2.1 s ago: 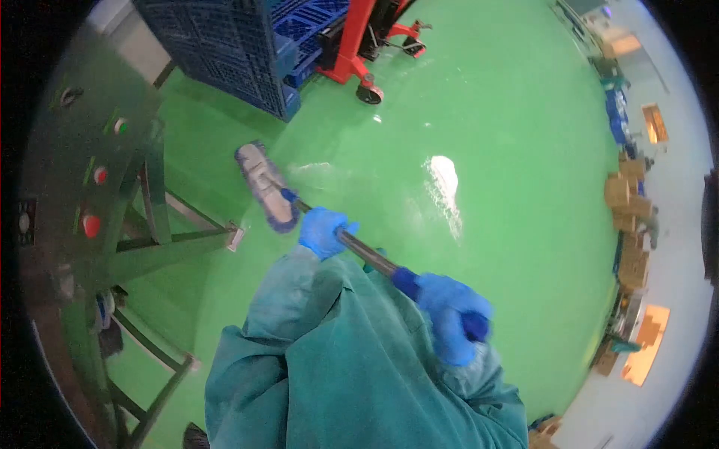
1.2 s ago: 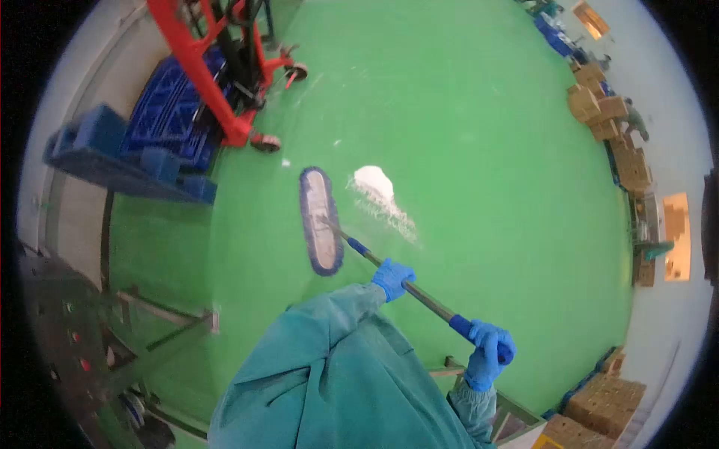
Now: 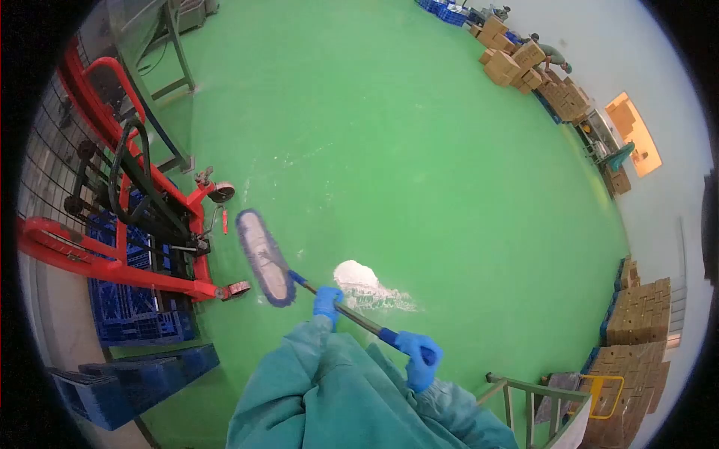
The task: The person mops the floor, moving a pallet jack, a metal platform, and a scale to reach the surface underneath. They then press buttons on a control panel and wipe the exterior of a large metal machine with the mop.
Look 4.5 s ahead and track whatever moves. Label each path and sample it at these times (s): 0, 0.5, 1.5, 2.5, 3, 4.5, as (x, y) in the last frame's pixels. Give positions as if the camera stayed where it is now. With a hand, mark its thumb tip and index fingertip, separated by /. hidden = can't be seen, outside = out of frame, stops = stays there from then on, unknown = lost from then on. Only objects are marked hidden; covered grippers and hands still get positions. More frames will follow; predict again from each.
flat dust mop with blue-grip handle: (295, 276) (394, 301) (551, 351) (592, 313) (568, 217) (466, 38)
left hand: (339, 300)/(339, 298) (419, 341)/(411, 336) (513, 392)/(513, 388) (577, 346)/(576, 344) (569, 257)/(563, 254) (440, 123)/(437, 126)
right hand: (411, 342)/(406, 346) (494, 391)/(491, 393) outside (614, 333)/(614, 333) (603, 257)/(603, 258) (488, 55)/(488, 57)

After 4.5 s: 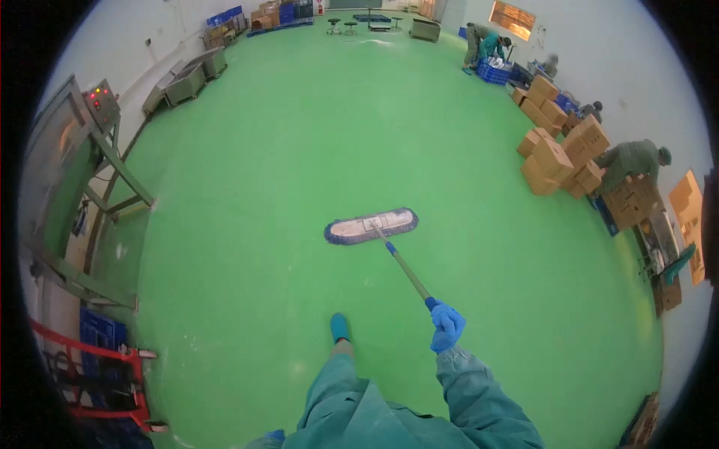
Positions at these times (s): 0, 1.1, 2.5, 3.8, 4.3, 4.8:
flat dust mop with blue-grip handle: (391, 247) (355, 68) (344, 27) (363, 12) (369, 11) (370, 9)
left hand: (284, 429)/(280, 430) (275, 193)/(272, 200) (304, 74)/(301, 77) (333, 39)/(331, 40) (336, 25)/(336, 26) (347, 28)/(348, 28)
right hand: (441, 318)/(439, 324) (366, 86)/(366, 87) (337, 34)/(338, 34) (363, 16)/(363, 15) (370, 15)/(370, 14) (374, 9)/(374, 9)

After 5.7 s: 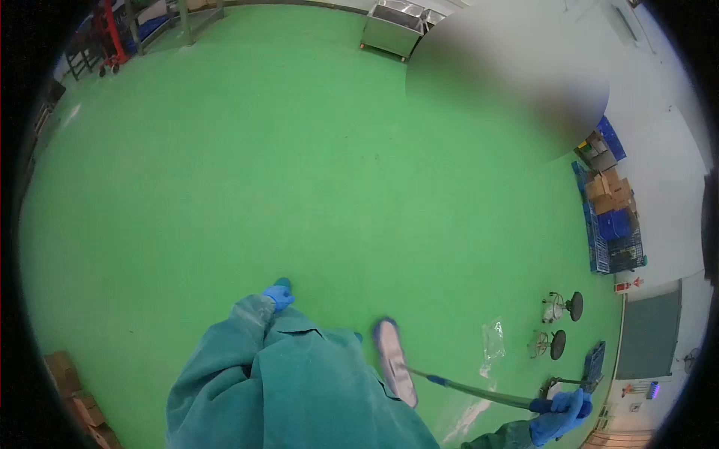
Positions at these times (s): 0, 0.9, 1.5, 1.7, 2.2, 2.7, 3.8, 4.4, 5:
flat dust mop with blue-grip handle: (436, 379) (206, 192) (382, 303) (458, 345) (545, 397) (559, 420) (602, 405) (614, 390) (599, 383)
left hand: (292, 300)/(285, 298) (224, 231)/(214, 233) (368, 290)/(362, 288) (413, 325)/(409, 323) (511, 400)/(508, 399) (527, 427)/(527, 425) (583, 426)/(584, 427) (600, 394)/(600, 394) (580, 382)/(581, 381)
right hand: (581, 397)/(571, 406) (204, 252)/(212, 255) (414, 348)/(418, 349) (493, 401)/(489, 405) (568, 427)/(565, 432) (575, 438)/(573, 441) (625, 408)/(625, 411) (617, 404)/(616, 407) (609, 397)/(608, 399)

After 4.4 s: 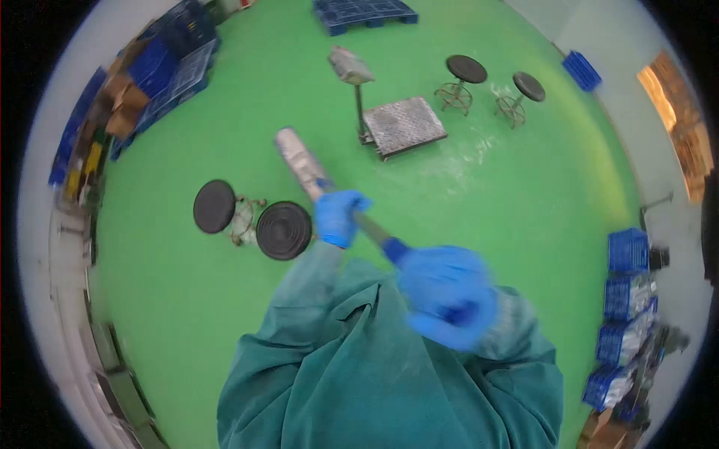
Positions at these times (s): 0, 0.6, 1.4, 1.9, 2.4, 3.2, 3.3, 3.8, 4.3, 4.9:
flat dust mop with blue-grip handle: (326, 189) (338, 127) (471, 177) (501, 113) (459, 92) (468, 93) (469, 91) (489, 91) (498, 95) (496, 109)
left hand: (361, 207)/(362, 203) (345, 170)/(344, 168) (466, 225)/(464, 226) (453, 139)/(453, 131) (345, 34)/(333, 28) (349, 52)/(337, 53) (356, 48)/(343, 50) (381, 55)/(369, 56) (384, 53)/(372, 53) (386, 51)/(381, 52)
right hand: (409, 316)/(433, 313) (376, 131)/(386, 136) (569, 224)/(570, 234) (579, 161)/(575, 168) (525, 105)/(524, 111) (534, 101)/(531, 110) (535, 99)/(533, 108) (555, 109)/(549, 115) (533, 118)/(530, 120) (568, 128)/(565, 133)

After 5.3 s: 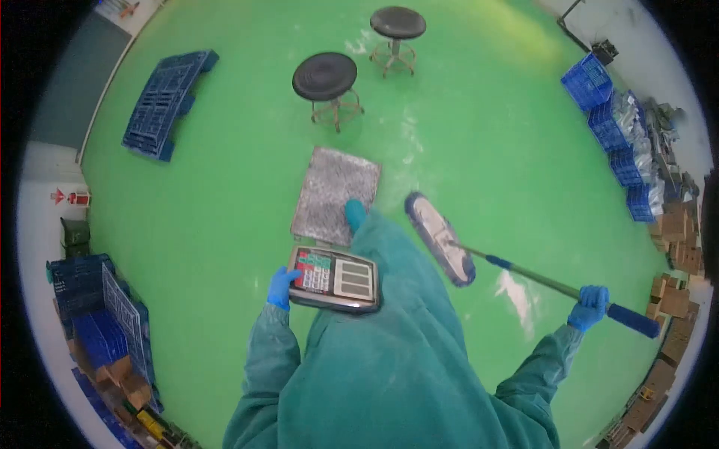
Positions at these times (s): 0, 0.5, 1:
flat dust mop with blue-grip handle: (498, 262) (480, 255) (421, 245)
left hand: (294, 271)/(293, 272) (293, 262)/(304, 262) (308, 248)/(318, 248)
right hand: (600, 289)/(596, 303) (536, 266)/(538, 275) (401, 249)/(407, 245)

